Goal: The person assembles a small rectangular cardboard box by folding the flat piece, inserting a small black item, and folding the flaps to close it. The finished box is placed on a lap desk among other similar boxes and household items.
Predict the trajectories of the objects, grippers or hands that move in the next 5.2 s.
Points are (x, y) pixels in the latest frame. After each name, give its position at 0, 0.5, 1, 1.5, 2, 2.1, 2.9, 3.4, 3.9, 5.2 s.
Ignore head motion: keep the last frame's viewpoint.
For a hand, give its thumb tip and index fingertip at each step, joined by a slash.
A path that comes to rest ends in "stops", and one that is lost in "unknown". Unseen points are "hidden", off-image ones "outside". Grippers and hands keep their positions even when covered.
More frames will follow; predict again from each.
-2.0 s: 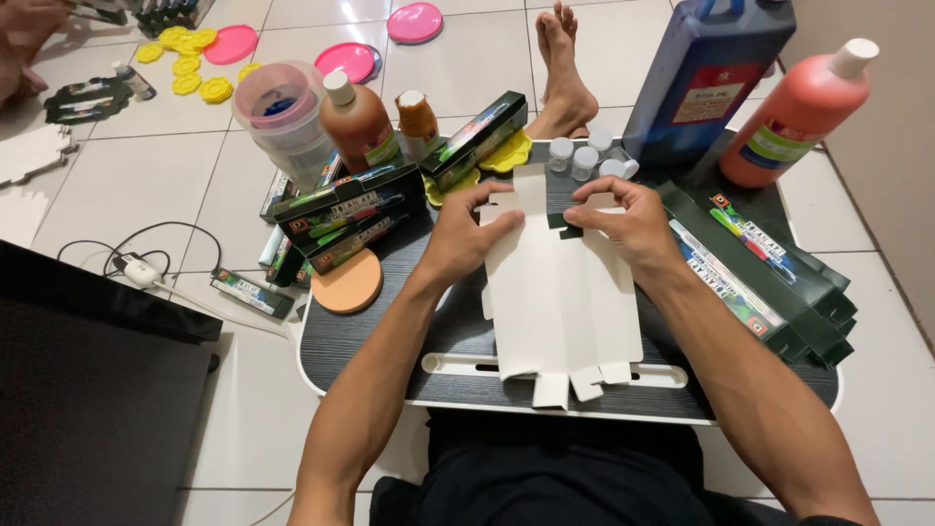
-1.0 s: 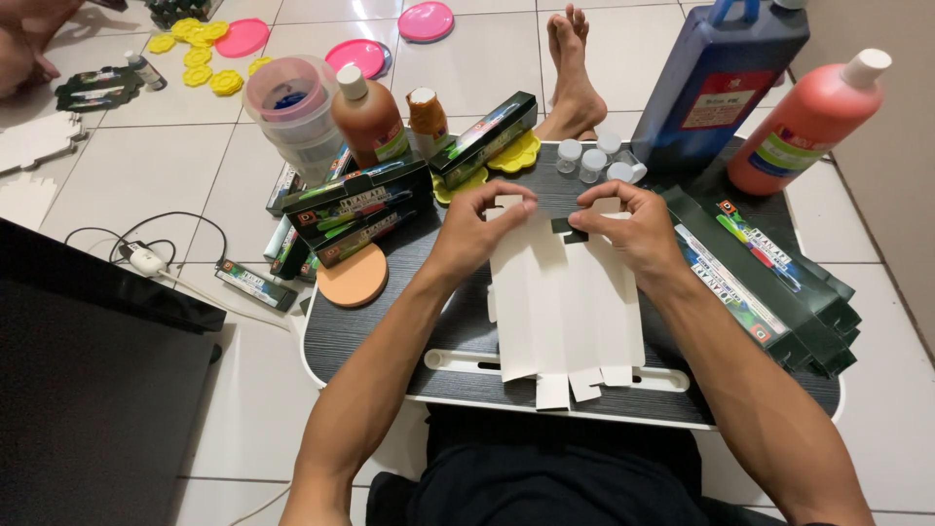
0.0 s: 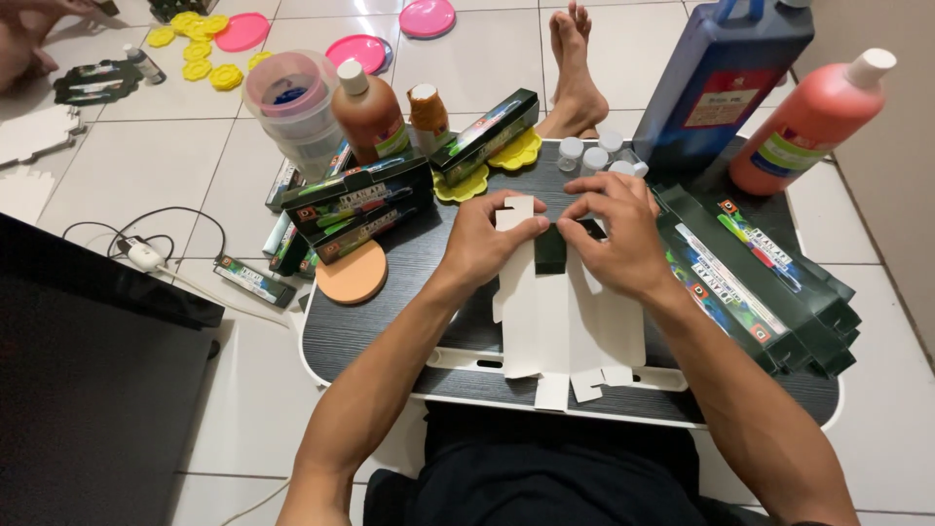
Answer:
dark green folding cardboard box with white inside: (570, 302) (567, 297) (565, 272) (570, 272) (571, 276) (572, 277) (562, 290) (560, 287) (562, 280) (565, 294)
left hand: (550, 226)/(545, 205) (546, 225)/(534, 199) (521, 191)/(512, 139) (554, 238)/(543, 173) (550, 265)/(543, 189) (548, 232)/(542, 193) (519, 189)/(516, 193) (525, 192)/(526, 189) (521, 203)/(516, 181) (542, 212)/(542, 199)
right hand: (562, 223)/(565, 222) (558, 219)/(566, 220) (621, 163)/(618, 160) (578, 206)/(594, 200) (573, 208)/(591, 201) (572, 210)/(591, 204) (562, 229)/(574, 216) (552, 244)/(575, 173) (585, 189)/(597, 195) (575, 205)/(579, 210)

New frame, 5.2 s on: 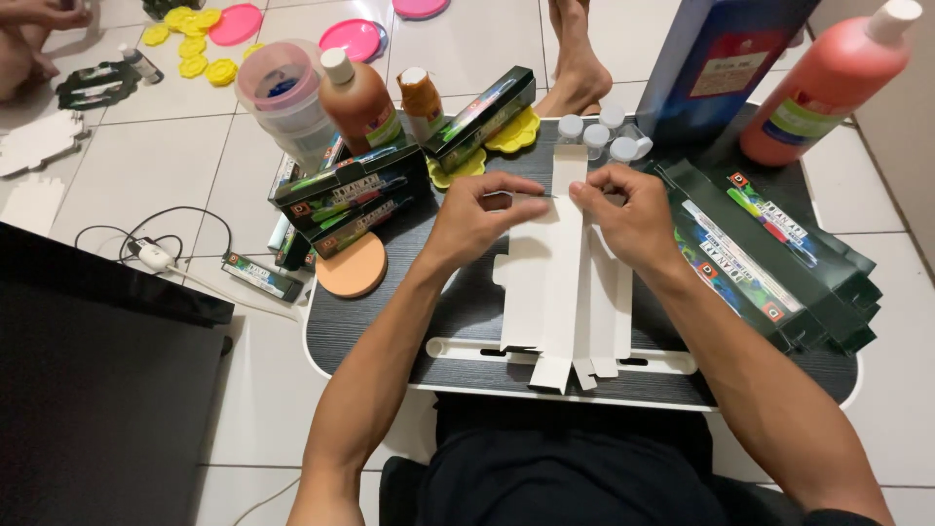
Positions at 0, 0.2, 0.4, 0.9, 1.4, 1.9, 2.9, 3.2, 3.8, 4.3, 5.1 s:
dark green folding cardboard box with white inside: (565, 282) (567, 288) (570, 289) (565, 290) (555, 282) (564, 249) (574, 254) (578, 261) (584, 269) (591, 262) (593, 271)
left hand: (538, 199)/(538, 185) (532, 203)/(530, 184) (533, 209)/(532, 211) (539, 197)/(531, 208) (536, 200)/(536, 186) (515, 173)/(508, 164) (574, 231)/(545, 185) (559, 226)/(536, 160) (562, 205)/(549, 169) (570, 203)/(554, 173) (563, 209)/(550, 187)
right hand: (573, 189)/(578, 194) (570, 189)/(571, 196) (567, 194)/(569, 199) (562, 194)/(570, 194) (567, 193)/(573, 187) (586, 189)/(611, 157) (576, 200)/(612, 168) (593, 183)/(598, 172) (584, 178)/(585, 170) (590, 180)/(590, 171) (587, 182)/(591, 176)

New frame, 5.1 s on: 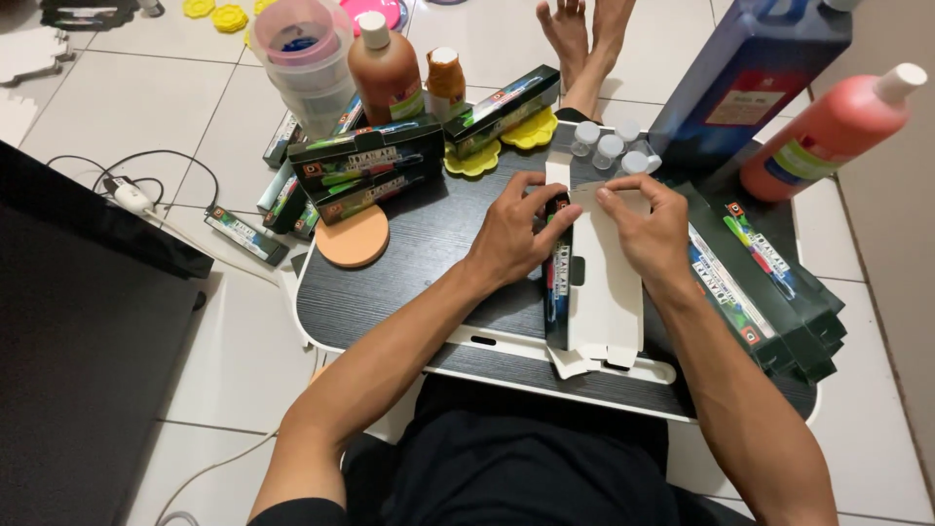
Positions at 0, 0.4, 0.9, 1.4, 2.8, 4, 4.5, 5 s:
dark green folding cardboard box with white inside: (592, 275) (599, 278) (593, 279) (590, 281) (573, 280) (586, 271) (574, 205) (587, 150)
left hand: (575, 210)/(564, 188) (565, 201)/(571, 192) (570, 205)/(570, 195) (566, 192)/(566, 182) (559, 187)/(558, 186) (560, 203)/(555, 189) (559, 210)/(538, 181) (562, 198)/(549, 166)
right hand: (599, 190)/(604, 184) (603, 190)/(605, 183) (599, 198)/(599, 191) (599, 190)/(599, 182) (579, 195)/(575, 186) (573, 162)/(578, 147) (587, 187)/(591, 174) (581, 189)/(600, 166)

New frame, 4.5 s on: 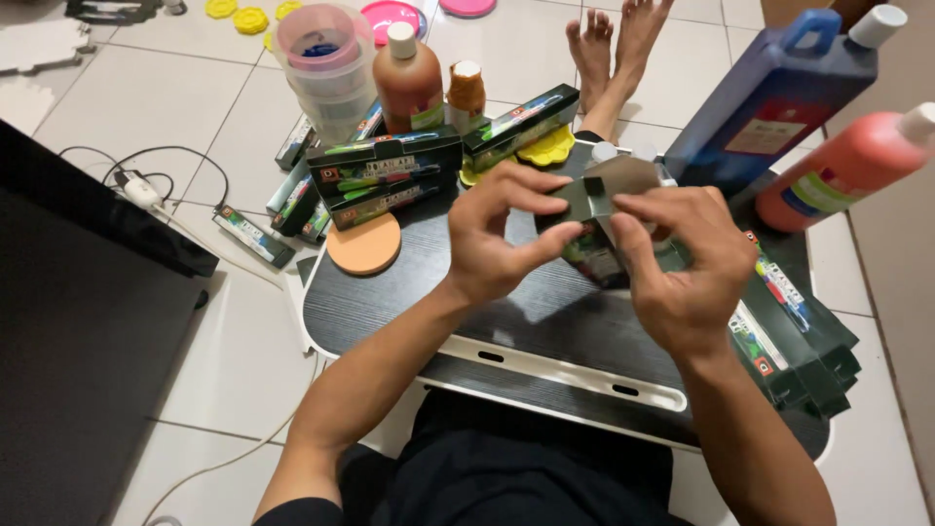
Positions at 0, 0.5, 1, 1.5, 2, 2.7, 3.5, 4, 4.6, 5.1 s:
dark green folding cardboard box with white inside: (599, 226) (612, 172) (607, 159) (609, 159) (588, 173) (549, 231) (571, 253) (568, 259) (572, 260) (584, 266)
left hand: (583, 231)/(563, 200) (584, 218)/(574, 186) (587, 224)/(581, 208) (583, 224)/(582, 212) (530, 173)/(536, 147) (559, 195)/(524, 127) (574, 234)/(564, 155) (558, 229)/(560, 171) (588, 224)/(566, 172) (574, 208)/(567, 169)
right hand: (613, 210)/(618, 197) (603, 210)/(623, 188) (586, 212)/(594, 217) (578, 220)/(591, 224) (571, 260)/(577, 270) (597, 240)/(585, 227) (595, 174)/(586, 159) (602, 177)/(592, 169) (600, 184)/(592, 167) (602, 187)/(591, 178)

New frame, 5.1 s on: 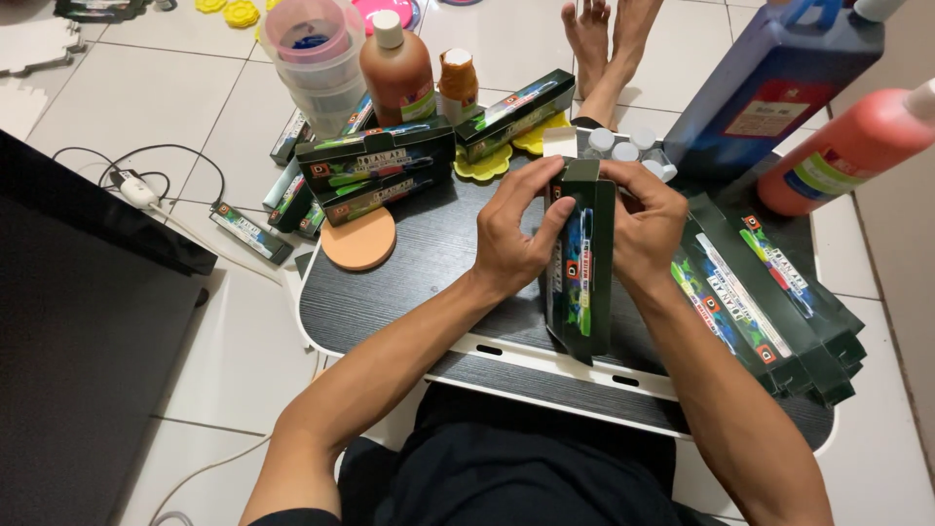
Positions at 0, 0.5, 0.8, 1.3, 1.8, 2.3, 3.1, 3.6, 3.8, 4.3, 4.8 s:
dark green folding cardboard box with white inside: (580, 259) (583, 263) (594, 268) (599, 252) (600, 203) (600, 190) (587, 174) (563, 168) (549, 194) (533, 204) (547, 201)
left hand: (569, 199)/(560, 159) (561, 187)/(566, 166) (562, 196)/(544, 182) (569, 195)/(565, 171) (588, 222)/(574, 205) (562, 250)/(558, 248) (566, 260)/(560, 267) (576, 258)/(577, 242) (580, 265)/(564, 263) (575, 269)/(565, 271) (593, 283)/(576, 262)
right hand: (598, 177)/(586, 167) (583, 182)/(576, 176) (573, 203)/(574, 188) (595, 190)/(591, 169) (616, 208)/(617, 219) (578, 243)/(591, 248) (564, 246)/(566, 246) (573, 252)/(578, 256) (579, 256)/(584, 264) (589, 267)/(576, 261) (592, 254)/(590, 219)

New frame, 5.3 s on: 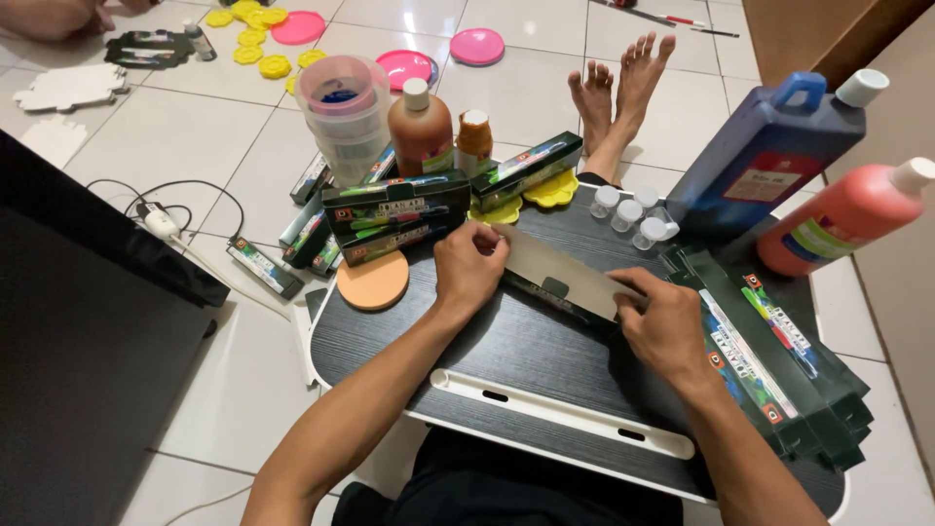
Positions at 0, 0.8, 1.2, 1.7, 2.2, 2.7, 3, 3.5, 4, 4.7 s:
left hand: (501, 244)/(496, 242) (511, 283)/(509, 239) (514, 276)/(496, 242) (502, 261)/(501, 246) (497, 254)/(495, 245) (496, 249)/(494, 241) (497, 249)/(497, 239) (495, 251)/(497, 232) (494, 247)/(496, 230) (522, 257)/(511, 239)
right hand: (618, 300)/(609, 278) (623, 287)/(635, 249) (630, 282)/(644, 252) (628, 280)/(642, 248) (630, 272)/(643, 254) (624, 266)/(632, 248) (628, 265)/(630, 246) (626, 266)/(629, 245) (628, 265)/(627, 244) (619, 274)/(626, 249)

